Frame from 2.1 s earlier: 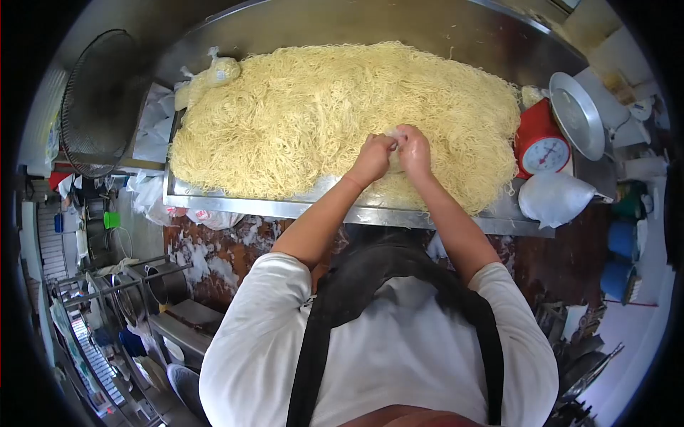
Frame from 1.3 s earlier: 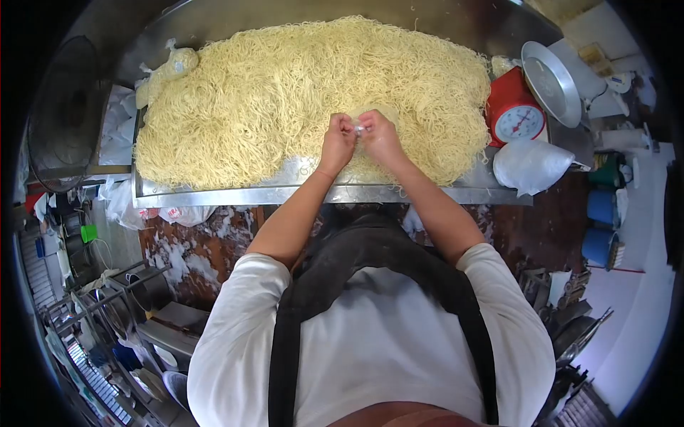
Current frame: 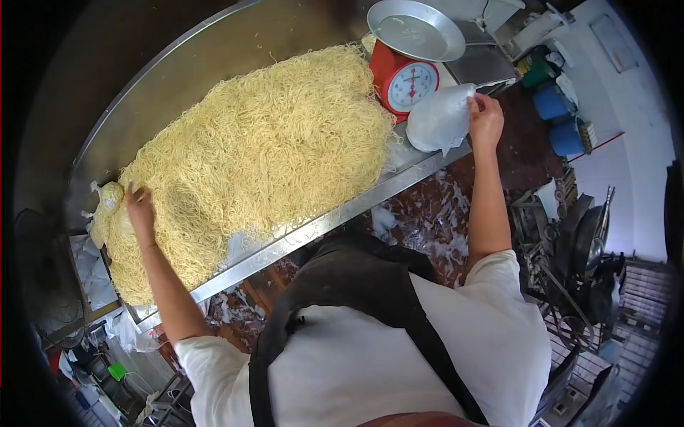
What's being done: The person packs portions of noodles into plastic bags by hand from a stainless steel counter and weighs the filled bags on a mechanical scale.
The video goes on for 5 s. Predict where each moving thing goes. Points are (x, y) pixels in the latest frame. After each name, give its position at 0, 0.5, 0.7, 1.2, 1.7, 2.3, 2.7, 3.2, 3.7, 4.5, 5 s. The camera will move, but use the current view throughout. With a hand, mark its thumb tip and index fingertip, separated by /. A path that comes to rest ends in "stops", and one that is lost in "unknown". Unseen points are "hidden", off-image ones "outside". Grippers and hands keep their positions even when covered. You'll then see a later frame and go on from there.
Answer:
knotted bag of noodles: (174, 203) (141, 212) stops
clear plastic bag: (440, 118) (438, 120) (438, 119) (433, 108) (279, 200) (229, 191) (204, 102) (234, 84) (241, 147) (233, 146) (234, 154)
portion of yellow noodles: hidden hidden hidden hidden hidden (306, 106) outside (240, 108) (245, 153) (230, 148) (230, 155)
left hand: (145, 192)/(133, 181) (229, 205)/(229, 195) (218, 218)/(219, 210) (242, 198)/(254, 195) (255, 181)/(257, 174) (196, 188)/(196, 182) (165, 91)/(161, 94) (255, 170)/(256, 162) (244, 175)/(241, 173) (268, 158)/(270, 157) (266, 151)/(267, 151)
right hand: (472, 100)/(478, 97) (469, 82)/(476, 86) (476, 73)/(482, 79) (454, 117)/(441, 114) (274, 195)/(267, 174) (297, 92)/(307, 74) unknown

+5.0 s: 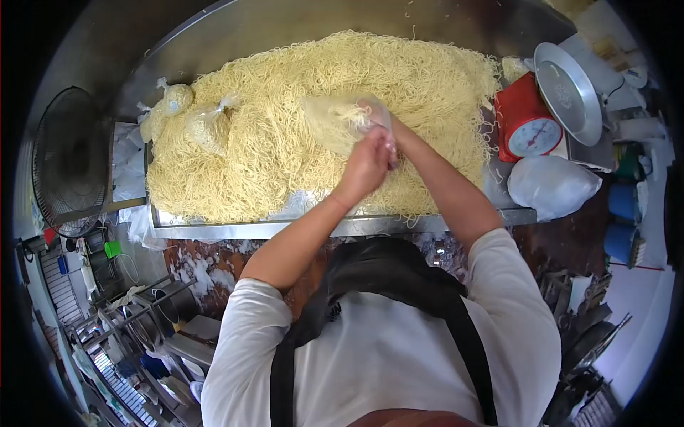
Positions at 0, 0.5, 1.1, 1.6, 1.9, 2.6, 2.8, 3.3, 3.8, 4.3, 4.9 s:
clear plastic bag: (346, 121) (345, 140) (332, 158) (347, 143) (345, 147) (315, 162) (320, 164) (333, 162) (321, 167) (319, 165) (624, 90)
portion of yellow noodles: (342, 120) (338, 141) (327, 163) (346, 144) (347, 147) (318, 168) (322, 166) (334, 164) (322, 167) (320, 175) (622, 92)
left hand: (388, 139)/(388, 138) (375, 144)/(377, 110) (341, 147)/(329, 131) (337, 138)/(340, 118) (340, 158)/(337, 132) (280, 125)/(281, 124) (286, 123)/(290, 123) (335, 156)/(327, 147) (305, 175)/(293, 160) (278, 154)/(285, 158) (599, 21)/(601, 38)
right hand: (355, 132)/(353, 119) (387, 147)/(378, 131) (383, 109)/(382, 99) (473, 98)/(474, 90) (385, 138)/(367, 116) (350, 160)/(326, 145) (355, 143)/(342, 126) (349, 130)/(346, 124) (433, 109)/(431, 85) (360, 133)/(356, 126) unknown

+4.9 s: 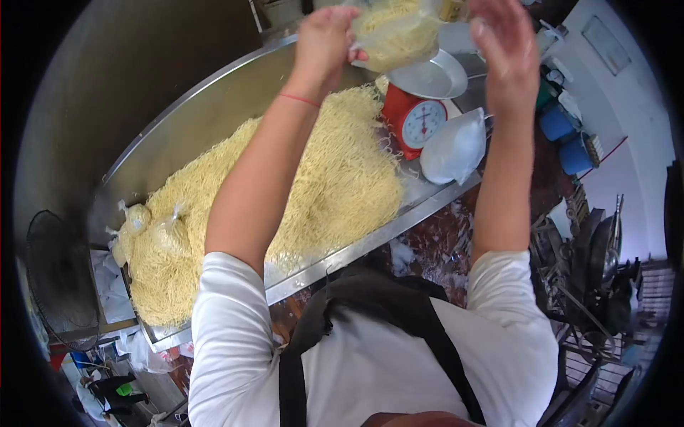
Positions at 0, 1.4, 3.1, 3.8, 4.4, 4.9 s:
clear plastic bag: (395, 34) (439, 72) (301, 232) (300, 233) (293, 237) (295, 220)
portion of yellow noodles: (395, 37) (438, 71) (302, 233) (301, 235) (298, 242) (299, 230)
left hand: (348, 12)/(362, 20) (407, 33)/(415, 43) (288, 241)/(287, 224) (289, 214)/(284, 216) (269, 239)/(270, 233) (270, 205)/(277, 209)
right hand: (488, 10)/outside (446, 80)/(439, 72) (145, 164)/(148, 144) (205, 189)/(202, 188) (291, 221)/(277, 191) (290, 192)/(287, 173)

